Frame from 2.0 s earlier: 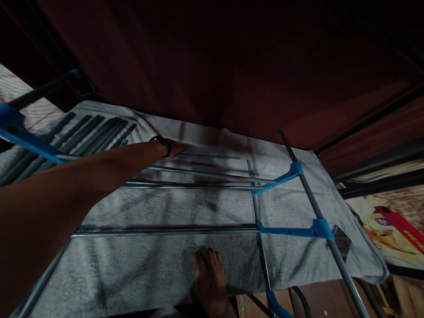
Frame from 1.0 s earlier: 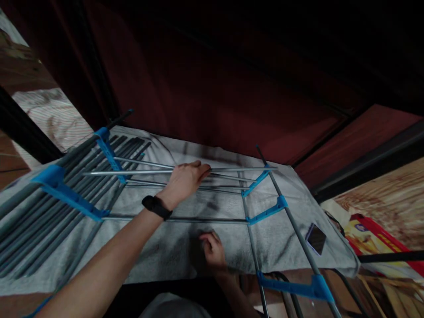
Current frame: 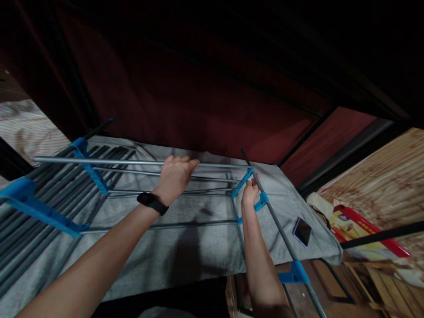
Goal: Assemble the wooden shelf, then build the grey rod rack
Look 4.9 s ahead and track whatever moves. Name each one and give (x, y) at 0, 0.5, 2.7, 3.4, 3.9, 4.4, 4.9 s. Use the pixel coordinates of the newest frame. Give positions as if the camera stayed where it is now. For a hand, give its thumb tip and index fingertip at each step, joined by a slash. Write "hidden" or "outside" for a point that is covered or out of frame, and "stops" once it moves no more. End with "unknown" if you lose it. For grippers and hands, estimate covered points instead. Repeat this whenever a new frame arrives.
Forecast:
grey rod rack frame with blue brackets: (164, 225) (165, 226) (176, 229) (176, 229) (176, 230) (173, 228) (170, 229)
silver metal rod: (151, 163) (150, 159) (189, 166) (178, 167) (179, 166) (180, 166) (184, 167)
left hand: (196, 168)/(198, 166) (192, 167)/(196, 167) (96, 141)/(95, 153) (101, 143)/(97, 151) (100, 142)/(97, 149) (90, 137)/(99, 146) (92, 137)/(96, 150)
right hand: (249, 182)/(256, 175) (249, 179)/(249, 173) (202, 171)/(198, 164) (152, 166)/(143, 159) (127, 165)/(124, 156) (79, 154)/(84, 154) (84, 157)/(90, 159)

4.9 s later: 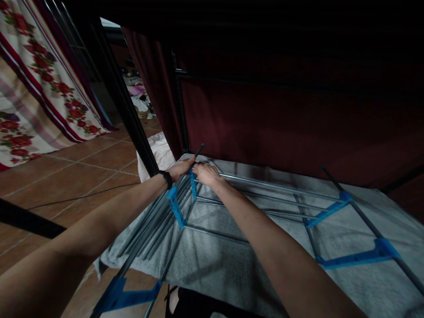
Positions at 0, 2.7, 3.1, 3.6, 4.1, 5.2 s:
grey rod rack frame with blue brackets: (238, 239) (246, 239) (247, 239) (246, 241) (250, 244) (250, 239)
left hand: (198, 157)/(198, 165) (204, 168)/(203, 168) (203, 165)/(201, 168) (207, 162)/(202, 170) (212, 153)/(199, 137) (243, 211)/(247, 205)
right hand: (194, 171)/(195, 172) (351, 184)/(342, 191) (341, 190)/(336, 194) unknown

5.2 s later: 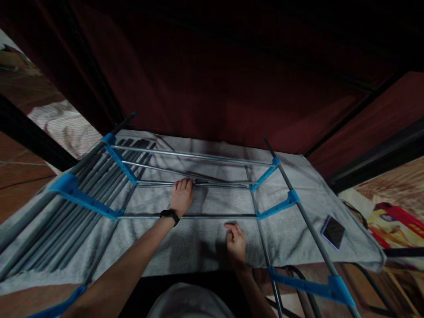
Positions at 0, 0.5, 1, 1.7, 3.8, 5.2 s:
silver metal rod: (195, 184) (191, 183) (189, 190) (193, 188) stops
left hand: (190, 190)/(195, 183) (188, 186)/(191, 184) (186, 193)/(192, 191) (198, 175)/(207, 171) (250, 175)/(248, 172) (262, 174)/(259, 174)
right hand: (231, 233)/(224, 227) (229, 235)/(223, 229) (230, 235)/(223, 228) (231, 233)/(223, 227) (259, 176)/(259, 172) (260, 176)/(261, 173)

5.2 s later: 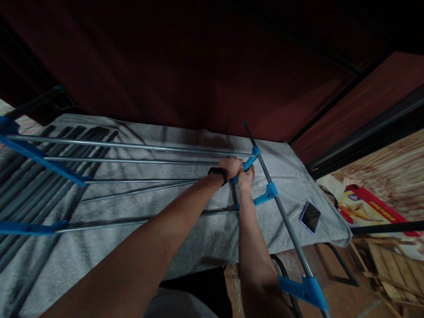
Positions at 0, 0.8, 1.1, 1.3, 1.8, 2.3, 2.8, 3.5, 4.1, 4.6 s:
grey rod rack frame with blue brackets: (152, 220) (152, 219) (152, 220) (152, 220) (151, 220) (151, 220) (151, 220) (157, 219) (167, 219) (166, 219)
silver metal rod: (147, 162) (147, 162) (147, 162) (147, 161) (146, 162) (146, 162) (146, 162) (158, 163) (165, 165) (162, 167)
left hand: (243, 167)/(240, 167) (246, 168)/(240, 167) (246, 168)/(240, 167) (245, 168)/(241, 167) (244, 169)/(242, 169) (243, 169)/(242, 170) (244, 168)/(242, 167) (239, 169)/(240, 166) (207, 171)/(204, 169) (205, 177)/(210, 169)

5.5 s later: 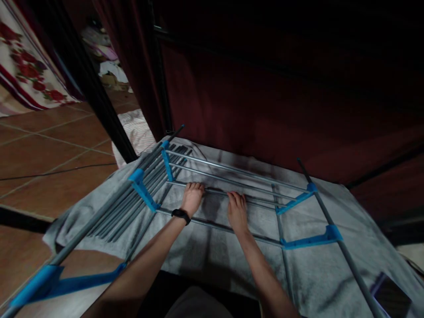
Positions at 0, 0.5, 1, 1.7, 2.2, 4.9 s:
left hand: (200, 191)/(204, 190) (191, 186)/(193, 181) (157, 167)/(169, 172) stops
right hand: (232, 205)/(227, 193) (229, 194)/(221, 188) (230, 195)/(222, 188) (179, 182)/(173, 176) (175, 178)/(172, 177) (212, 205)/(207, 197)

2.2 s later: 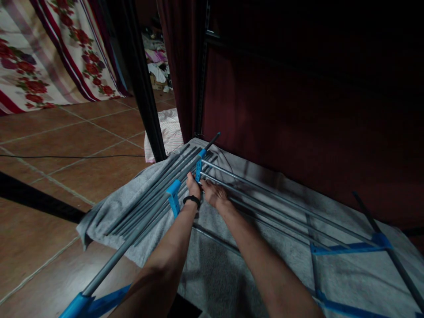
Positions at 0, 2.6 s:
right hand: (203, 187)/(200, 185) (240, 226)/(235, 214)

